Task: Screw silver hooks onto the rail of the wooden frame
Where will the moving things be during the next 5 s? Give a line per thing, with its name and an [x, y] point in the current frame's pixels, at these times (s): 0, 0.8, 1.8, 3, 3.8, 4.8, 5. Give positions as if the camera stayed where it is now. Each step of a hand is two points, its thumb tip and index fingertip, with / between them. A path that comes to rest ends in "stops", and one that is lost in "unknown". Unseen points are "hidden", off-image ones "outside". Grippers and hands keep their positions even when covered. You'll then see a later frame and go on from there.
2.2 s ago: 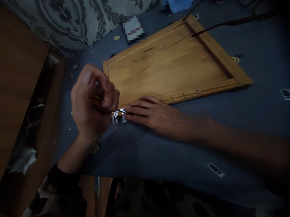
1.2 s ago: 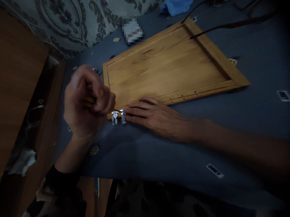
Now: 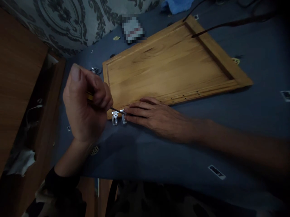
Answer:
yellow-handled screwdriver: [92, 98] [102, 104] [103, 104] [108, 106] [97, 107] [83, 106] [81, 105]
left hand: [49, 40]/[96, 93] [64, 40]/[103, 103] [34, 31]/[99, 76] [115, 80]/[122, 100] [86, 82]/[89, 95] [65, 75]/[69, 88] [60, 76]/[67, 87]
right hand: [137, 121]/[123, 119] [136, 121]/[122, 120] [136, 121]/[123, 119] [136, 123]/[124, 119] [138, 121]/[122, 120] [141, 118]/[124, 116] [140, 116]/[123, 113]

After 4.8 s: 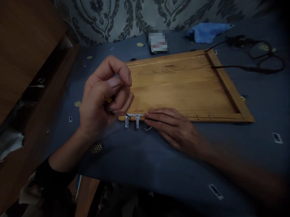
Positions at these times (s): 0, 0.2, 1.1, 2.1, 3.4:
yellow-handled screwdriver: [113, 102] [110, 101] [120, 95] hidden [145, 85]
left hand: [131, 69]/[127, 83] [123, 69]/[122, 81] [108, 73]/[109, 83] unknown
right hand: [156, 126]/[140, 121] [156, 124]/[141, 118] [153, 115]/[147, 112] [154, 115]/[147, 112] [160, 96]/[155, 88]

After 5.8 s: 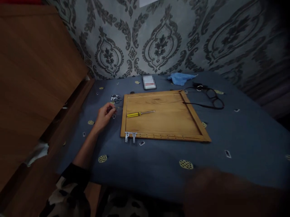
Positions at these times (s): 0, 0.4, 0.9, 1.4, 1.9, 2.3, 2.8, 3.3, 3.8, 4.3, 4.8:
silver metal hook: [114, 107] [133, 117] [141, 133] [141, 138] stops
left hand: [117, 108]/[114, 109] [133, 113]/[129, 115] [146, 129]/[141, 131] [139, 141]/[142, 130] [142, 145]/[144, 129] [141, 145]/[145, 127] [141, 144]/[145, 126] [140, 144]/[145, 126] [141, 144]/[145, 126] [142, 144]/[145, 126] [143, 145]/[145, 126]

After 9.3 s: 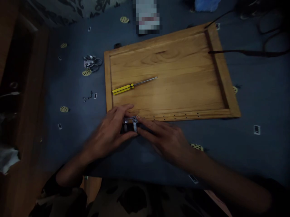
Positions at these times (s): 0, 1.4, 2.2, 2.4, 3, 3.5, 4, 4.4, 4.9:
left hand: [137, 132]/[135, 107] [86, 87]/[87, 86] [90, 81]/[88, 78] [90, 72]/[86, 67] [90, 74]/[87, 70] [92, 64]/[88, 60] [89, 66]/[85, 62] [94, 69]/[91, 66] [95, 70]/[98, 69]

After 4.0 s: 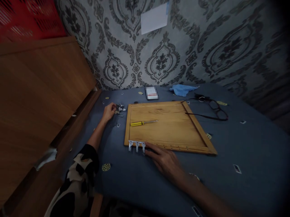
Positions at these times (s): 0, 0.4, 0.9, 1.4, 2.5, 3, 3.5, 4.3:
left hand: [119, 108]/[117, 106] [121, 110]/[119, 108] [122, 111]/[123, 111] [112, 105]/[114, 105] [117, 109]/[115, 107] [118, 109]/[117, 108] [118, 110]/[116, 108] [118, 107]/[116, 104]

